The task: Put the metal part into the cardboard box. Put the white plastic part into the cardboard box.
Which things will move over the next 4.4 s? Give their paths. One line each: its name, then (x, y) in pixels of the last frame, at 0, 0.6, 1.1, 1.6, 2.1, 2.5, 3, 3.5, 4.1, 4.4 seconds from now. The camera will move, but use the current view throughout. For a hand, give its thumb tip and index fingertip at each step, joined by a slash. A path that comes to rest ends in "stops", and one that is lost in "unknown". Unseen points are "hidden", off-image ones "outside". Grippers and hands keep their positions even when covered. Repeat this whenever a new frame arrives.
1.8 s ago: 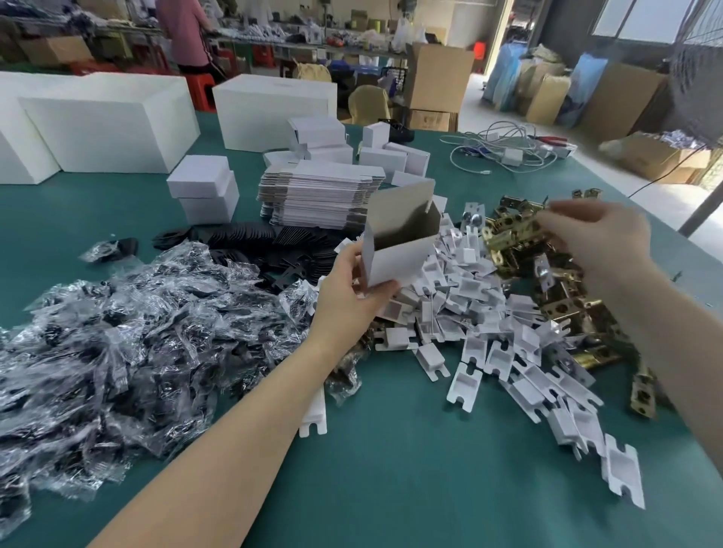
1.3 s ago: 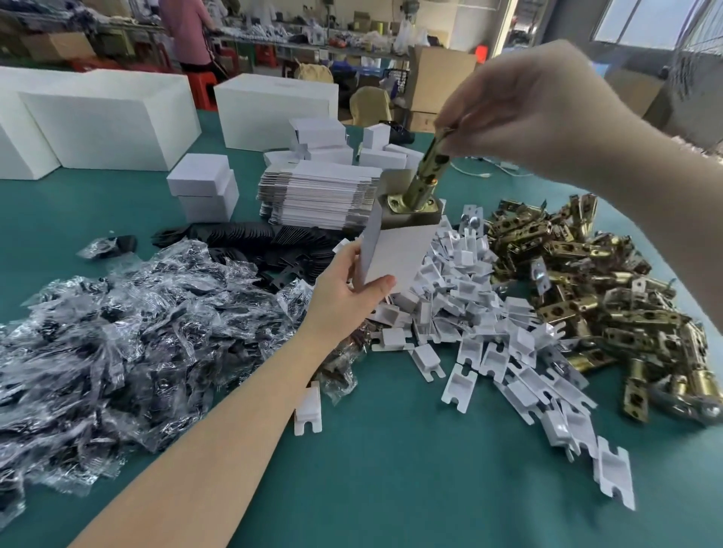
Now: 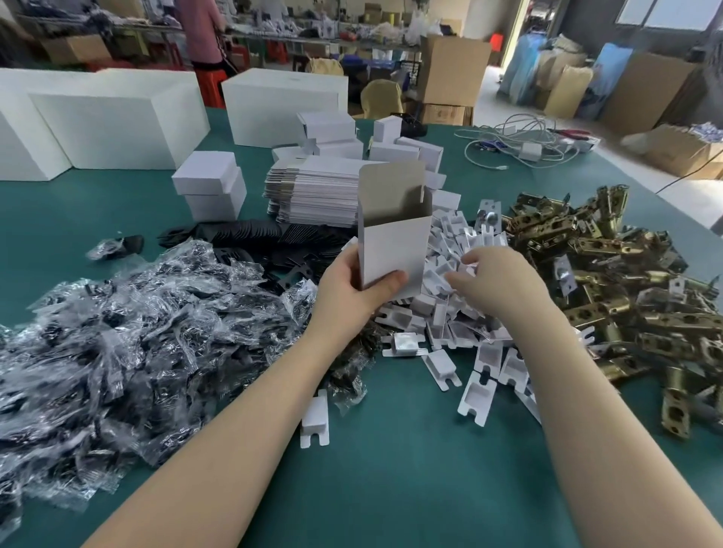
small white cardboard box: (394, 246) (394, 248) (395, 249) (401, 250) (398, 250) (400, 220) (426, 249) (423, 255) stops
white plastic part: hidden hidden (445, 279) (464, 167) hidden hidden hidden hidden hidden hidden
left hand: (403, 272)/(387, 243) (405, 271)/(388, 243) (405, 272)/(390, 244) (409, 279)/(396, 253) (411, 279)/(400, 253) (412, 258)/(396, 226) (363, 247)/(378, 186) (302, 258)/(291, 249) (275, 253)/(280, 258) (290, 242)/(288, 244)
right hand: (447, 269)/(460, 268) (430, 274)/(429, 265) (427, 289)/(434, 274) (452, 182)/(481, 138) (425, 224)/(420, 211) (401, 256)/(407, 227) (406, 270)/(396, 257) (403, 279)/(397, 258) stops

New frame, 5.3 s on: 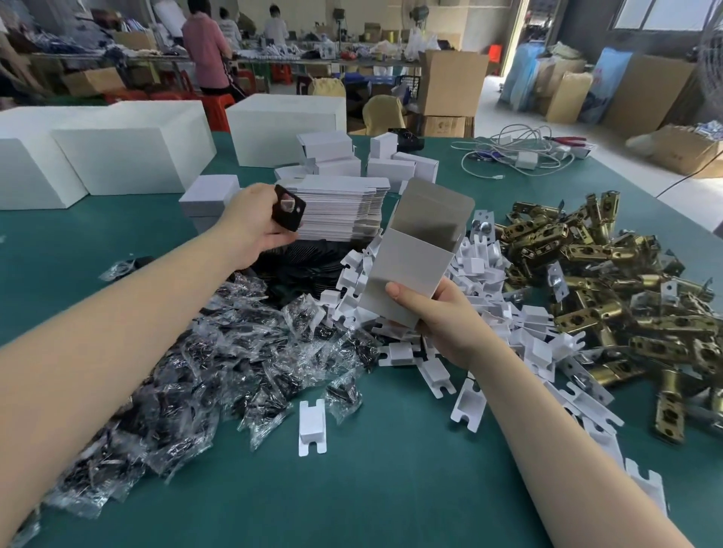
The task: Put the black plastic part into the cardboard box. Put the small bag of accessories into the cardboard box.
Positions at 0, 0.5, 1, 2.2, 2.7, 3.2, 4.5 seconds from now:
small white cardboard box: (409, 267) (410, 267) (409, 266) (406, 273) (399, 280) (398, 278) (396, 272)
black plastic plate: (288, 209) (320, 233) (323, 231) (434, 237) hidden hidden hidden
left hand: (275, 201)/(291, 194) (328, 224)/(330, 219) (314, 258)/(331, 219) (428, 227)/(444, 221) (415, 241)/(433, 261) (388, 232)/(401, 244) (244, 288)/(248, 280)

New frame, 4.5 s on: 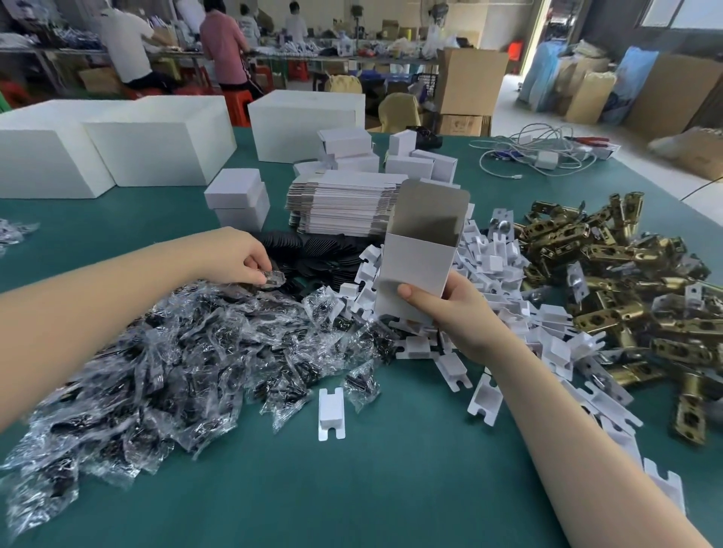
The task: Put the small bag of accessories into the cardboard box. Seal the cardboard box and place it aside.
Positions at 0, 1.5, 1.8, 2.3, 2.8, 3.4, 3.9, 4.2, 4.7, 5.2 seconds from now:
small white cardboard box: (417, 266) (418, 265) (416, 265) (417, 260) (398, 268) (424, 278) (426, 281) (424, 285) (422, 287) (420, 290)
small clear accessory bag: (271, 280) (436, 225) hidden hidden hidden hidden hidden hidden hidden hidden
left hand: (266, 278)/(269, 271) (428, 204)/(433, 207) (412, 213)/(413, 214) (402, 230)/(392, 198) (385, 261)/(369, 226) (420, 272)/(405, 227) (412, 269)/(411, 233) (408, 260)/(419, 254) (413, 251)/(415, 213) (410, 257)/(427, 231)
right hand: (404, 288)/(400, 267) (405, 286)/(399, 267) (403, 288)/(398, 269) (403, 288)/(397, 268) (388, 297)/(394, 268) (460, 257)/(436, 244) (452, 255)/(444, 255) (443, 266)/(438, 234) (449, 256)/(440, 236) (446, 265)/(437, 242)

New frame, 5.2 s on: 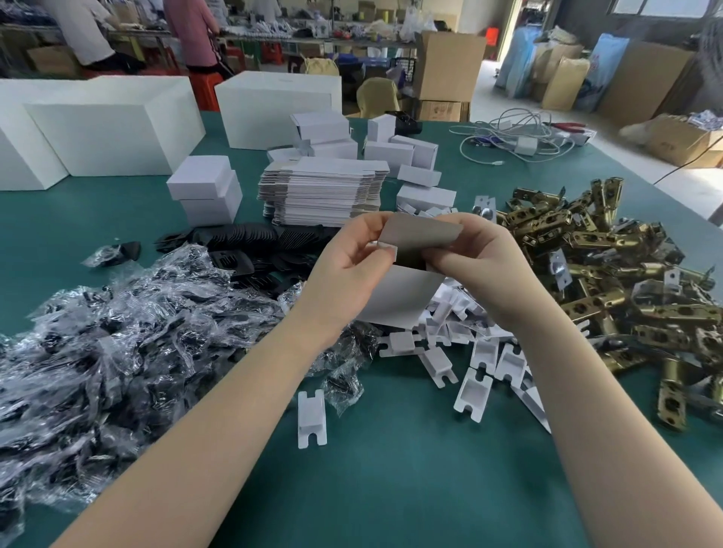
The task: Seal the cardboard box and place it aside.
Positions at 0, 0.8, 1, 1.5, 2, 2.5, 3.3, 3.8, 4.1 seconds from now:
small white cardboard box: (402, 285) (401, 290) (399, 289) (399, 286) (396, 285) (395, 284) (401, 270) (326, 209) (187, 107)
left hand: (391, 250)/(409, 222) (400, 258)/(409, 240) (398, 254)/(411, 238) (399, 242)/(405, 230) (381, 250)/(396, 233) (386, 249)/(399, 237) (392, 309)/(383, 267) (324, 227)/(322, 220) (207, 128)/(190, 120)
right hand: (429, 257)/(419, 233) (416, 271)/(411, 237) (411, 265)/(411, 237) (414, 250)/(420, 239) (419, 254)/(421, 245) (422, 251)/(430, 240) (422, 260)/(437, 221) (435, 257)/(428, 237) (434, 257)/(423, 245)

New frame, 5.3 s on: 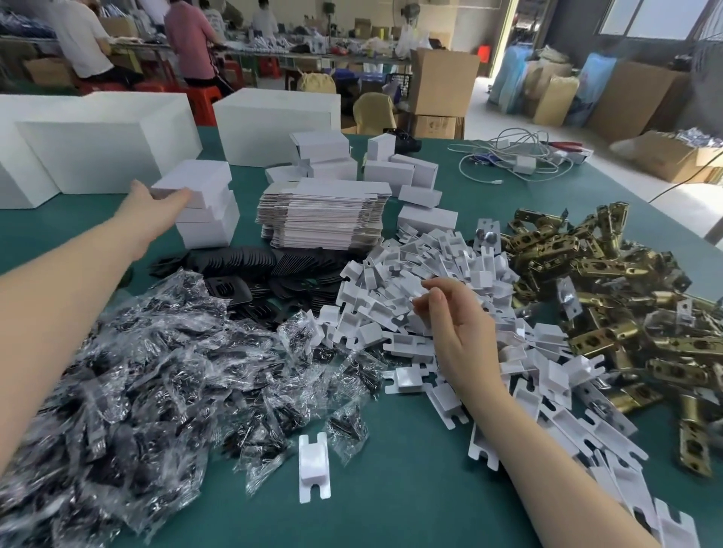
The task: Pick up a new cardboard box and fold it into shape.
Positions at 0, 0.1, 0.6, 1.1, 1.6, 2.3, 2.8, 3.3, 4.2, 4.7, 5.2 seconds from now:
white cardboard box blank: hidden hidden (331, 189) (331, 189) (340, 128) (394, 269) (388, 259) (404, 264) (403, 277) (390, 273) (404, 278)
left hand: (188, 190)/(152, 191) (177, 178)/(146, 163) (395, 310)/(399, 282) (396, 326)/(403, 320) (393, 309)/(400, 303) (371, 303)/(371, 262) (386, 315)/(347, 268) (375, 308)/(367, 268) (367, 320)/(366, 263) (361, 309)/(359, 262) (388, 281)/(375, 265)
right hand: (431, 291)/(422, 285) (420, 300)/(418, 289) (412, 292)/(412, 286) (361, 214)/(350, 176) (401, 155)/(387, 152) (410, 321)/(424, 288) (402, 314)/(420, 302) (412, 334)/(435, 268) (420, 346)/(441, 270) (417, 340)/(426, 268) (443, 339)/(442, 260)

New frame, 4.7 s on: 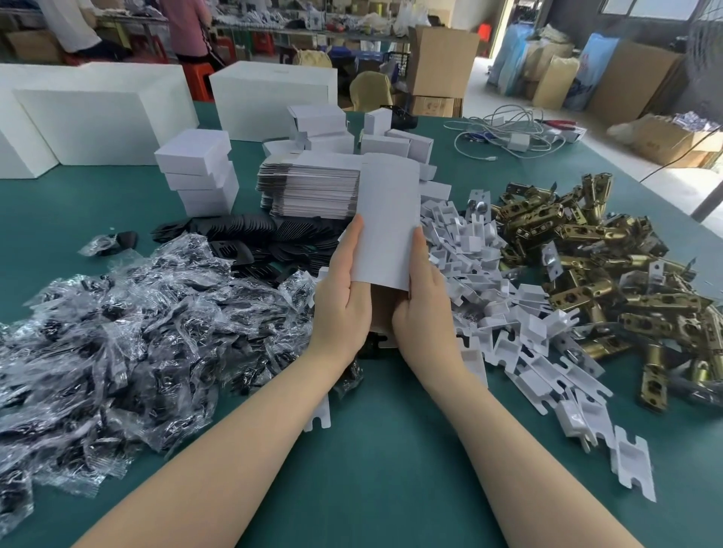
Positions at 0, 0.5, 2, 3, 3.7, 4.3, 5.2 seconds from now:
white cardboard box blank: (385, 229) (398, 232) (427, 268) (400, 245) (412, 260) (405, 270) (406, 251)
left hand: (358, 264)/(356, 218) (383, 234)/(371, 224) (405, 270)/(412, 257) (377, 229)/(387, 204) (380, 245)/(396, 236) (392, 262)/(398, 245) (384, 244)/(390, 228)
right hand: (409, 294)/(419, 227) (433, 291)/(434, 218) (458, 242)/(457, 291) (436, 264)/(420, 237) (441, 260)/(429, 235) (416, 274)/(428, 255) (415, 269)/(421, 255)

